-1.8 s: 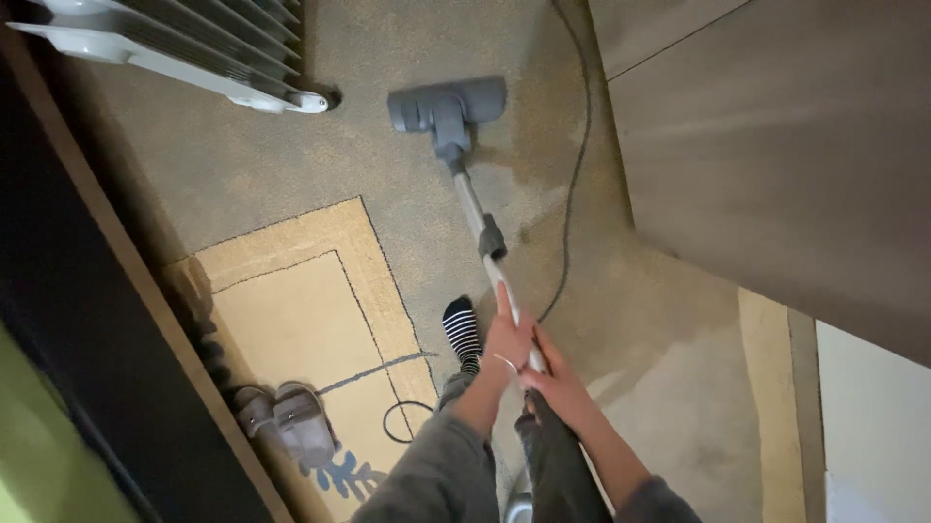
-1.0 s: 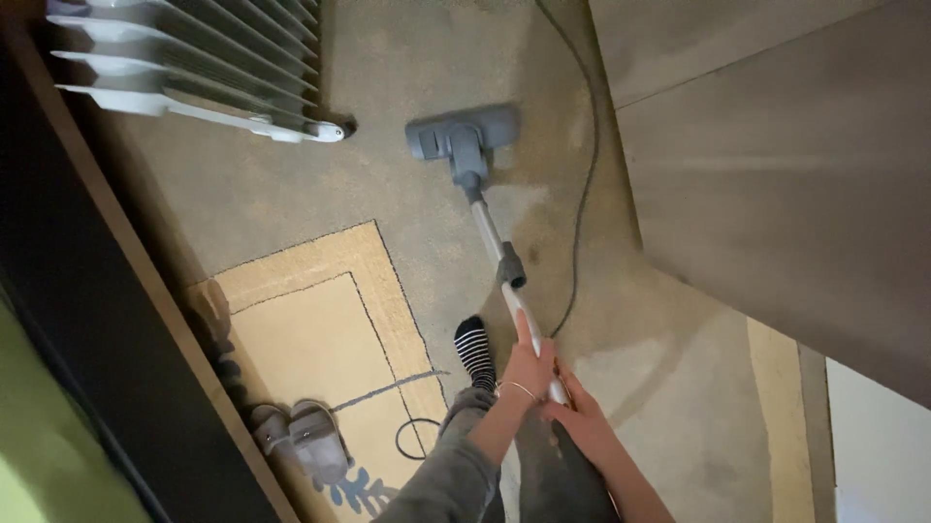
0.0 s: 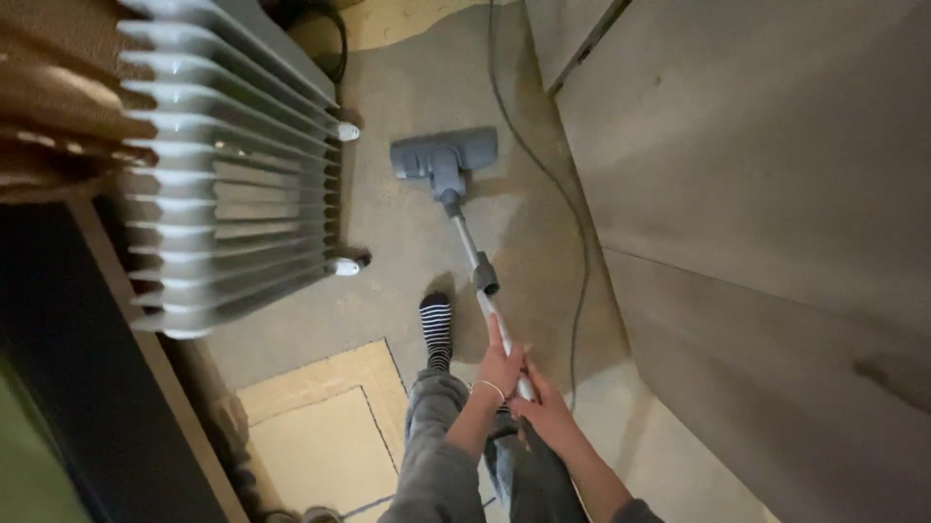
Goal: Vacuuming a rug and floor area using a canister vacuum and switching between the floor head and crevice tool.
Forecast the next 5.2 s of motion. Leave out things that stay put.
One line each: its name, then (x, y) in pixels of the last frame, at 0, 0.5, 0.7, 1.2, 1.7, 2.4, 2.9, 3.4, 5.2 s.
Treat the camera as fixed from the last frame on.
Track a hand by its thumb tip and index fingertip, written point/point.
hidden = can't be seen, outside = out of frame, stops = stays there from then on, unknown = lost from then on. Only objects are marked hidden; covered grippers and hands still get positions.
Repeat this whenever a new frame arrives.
vacuum wand with gray floor head: (470, 247) (429, 130) (420, 74) (405, 13) (466, 96) (460, 40) (429, 146) (451, 223) hidden
long dark vacuum power cord: (585, 254) (585, 254) (585, 254) (585, 254) (585, 254) (585, 254) (585, 254) (585, 254) (585, 277)
left hand: (516, 344)/(489, 314) (470, 232)/(447, 208) (461, 171)/(440, 150) (450, 90)/(426, 80) (496, 180)/(477, 165) (495, 124)/(469, 109) (468, 241)/(441, 222) (499, 318)/(464, 299) unknown
right hand: (508, 396)/(524, 352) (452, 275)/(477, 247) (446, 215)/(468, 193) (426, 132)/(455, 109) (476, 230)/(508, 210) (467, 171)/(496, 156) (452, 294)/(480, 263) (493, 376)/(518, 347) (551, 284)/(587, 283)

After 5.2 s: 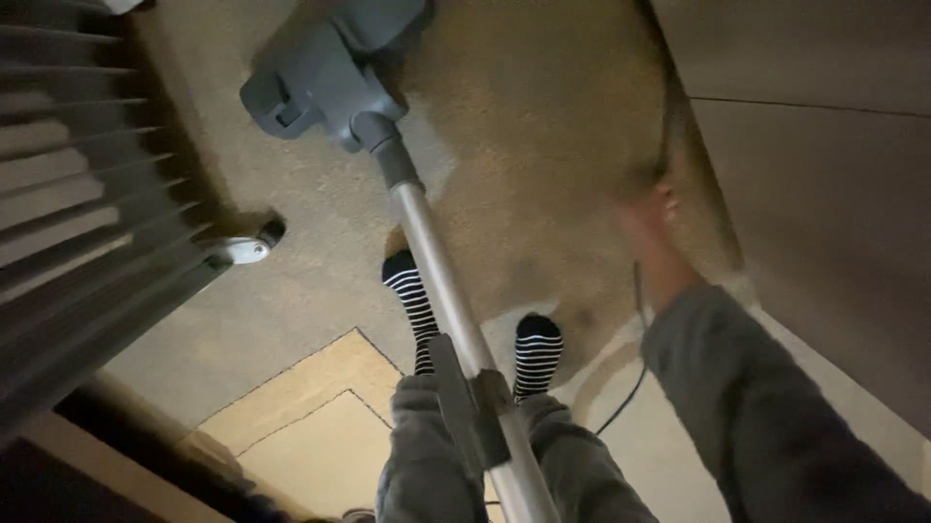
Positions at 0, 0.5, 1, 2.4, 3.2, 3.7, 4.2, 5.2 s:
vacuum wand with gray floor head: hidden hidden (563, 288) (481, 25) outside outside outside (499, 224)
long dark vacuum power cord: (658, 182) (365, 160) stops
right hand: (595, 206)/(660, 188) (338, 483)/(320, 457) (689, 515)/outside (573, 487)/(617, 326) outside (464, 393)/(553, 267) (418, 220)/(534, 136) outside/(628, 435)

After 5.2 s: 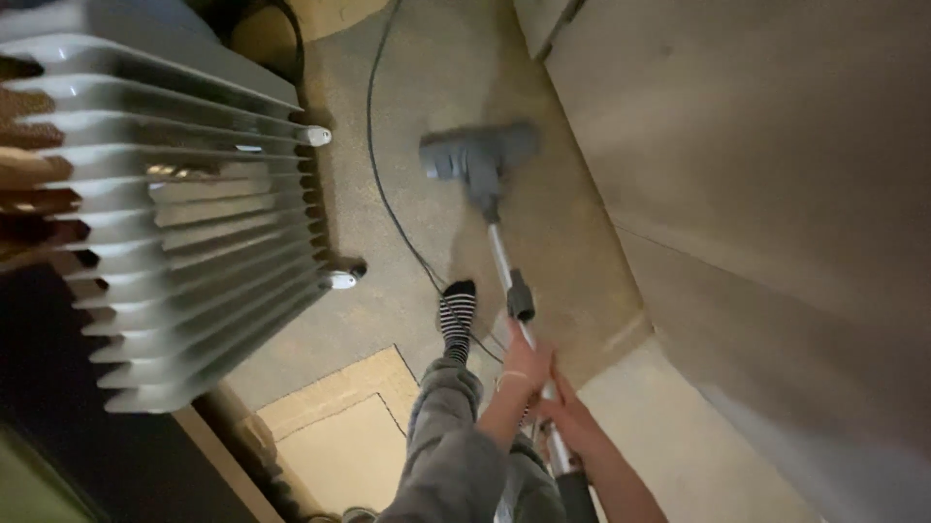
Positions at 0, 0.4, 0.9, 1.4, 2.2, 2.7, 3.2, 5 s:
vacuum wand with gray floor head: (505, 267) (536, 381) (534, 379) (496, 278) (517, 341) (570, 318) (621, 453) (429, 519)
long dark vacuum power cord: (393, 218) (393, 218) (393, 218) (393, 218) (393, 218) (393, 218) (393, 218) (618, 374)
left hand: (546, 339)/(504, 315) (579, 468)/(538, 438) (576, 462)/(537, 432) (519, 340)/(490, 317) (542, 414)/(512, 383) (580, 393)/(582, 390) outside/(616, 494) (480, 498)/(468, 489)
right hand: (534, 403)/(551, 363) outside/(588, 493) outside/(587, 487) (492, 417)/(518, 376) (537, 485)/(550, 444) (586, 442)/(596, 413) outside (625, 427)/(628, 420)

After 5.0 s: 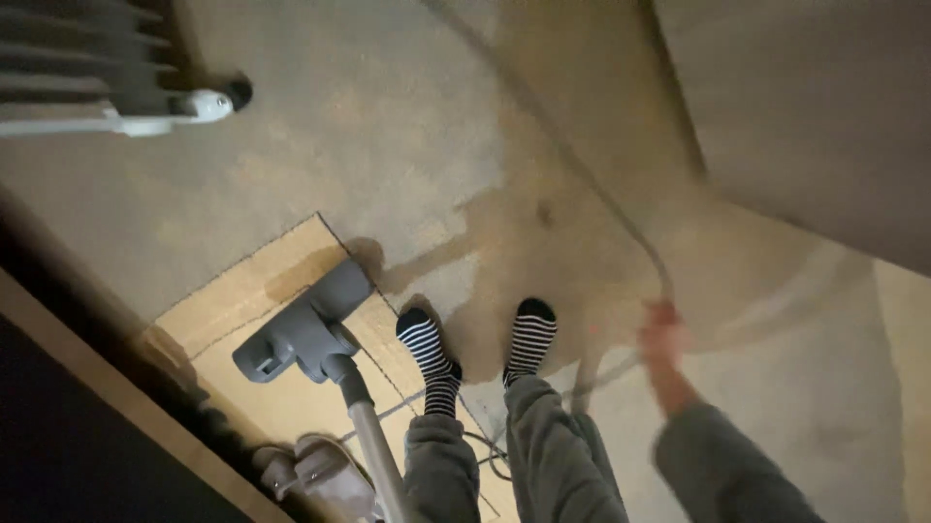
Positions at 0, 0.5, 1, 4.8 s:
vacuum wand with gray floor head: (372, 443) (383, 442) (410, 441) hidden
long dark vacuum power cord: (640, 240) (530, 353) stops
white oil radiator heater on wheels: (87, 65) (87, 65) (87, 65) (407, 62)
right hand: (653, 310)/(657, 303) (670, 440)/(655, 420) outside unknown

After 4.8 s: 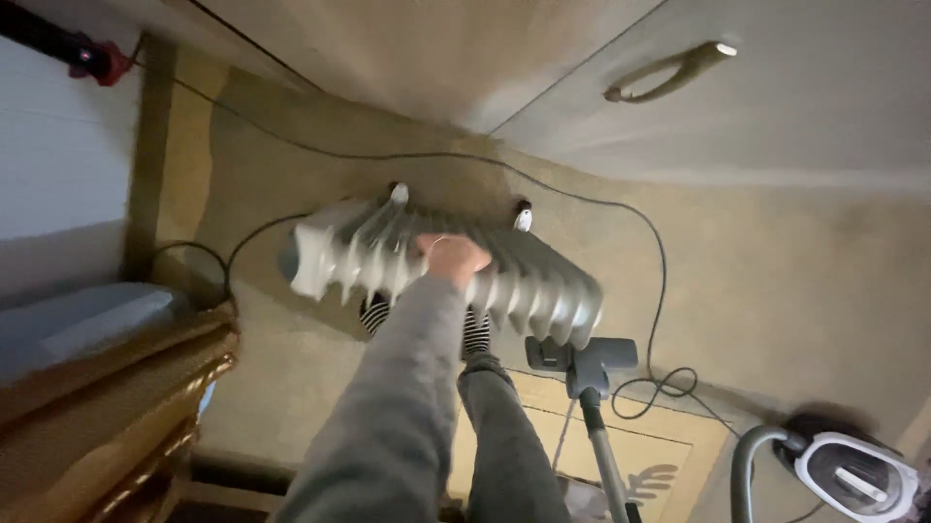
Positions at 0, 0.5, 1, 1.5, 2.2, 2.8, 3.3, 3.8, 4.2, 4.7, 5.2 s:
vacuum wand with gray floor head: hidden hidden (557, 426) (363, 434) (322, 412) (241, 380) (285, 409) (314, 433) (234, 447) (326, 484) (245, 500)
white oil radiator heater on wheels: (444, 269) (465, 258) (474, 229) stops
left hand: (471, 251)/(459, 256) (455, 322)/(446, 298) (465, 457)/(444, 451) (388, 466)/(422, 464) (391, 438)/(394, 431) (311, 395)/(306, 387) (354, 429)/(361, 419) (381, 450)/(377, 437) (309, 435)/(305, 433) (382, 484)/(383, 473) (305, 479)/(297, 481)

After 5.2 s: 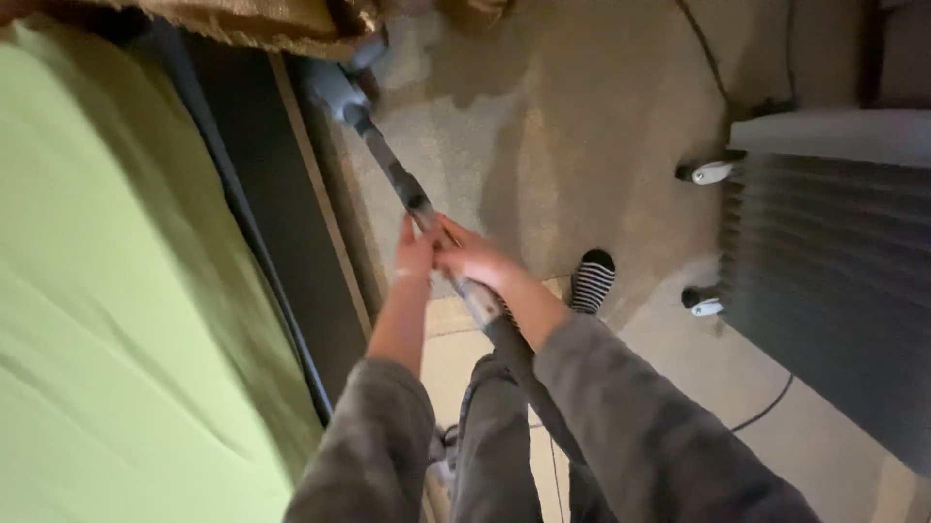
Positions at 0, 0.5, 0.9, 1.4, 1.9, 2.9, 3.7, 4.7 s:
vacuum wand with gray floor head: (391, 167) (379, 257) (426, 359) (490, 388) (472, 328) (478, 301) (501, 326) (499, 310)
left hand: (437, 225)/(409, 212) (429, 301)/(404, 292) (482, 399)/(457, 389) (555, 428)/(528, 412) (535, 361)/(504, 344) (531, 346)/(500, 329) (557, 396)/(540, 380) (563, 368)/(531, 346)
right hand: (430, 268)/(435, 217) (408, 367)/(411, 309) (473, 457)/(466, 402) (564, 490)/(548, 438) (528, 443)/(516, 379) (518, 412)/(520, 356) (548, 440)/(549, 392) (555, 423)/(554, 368)

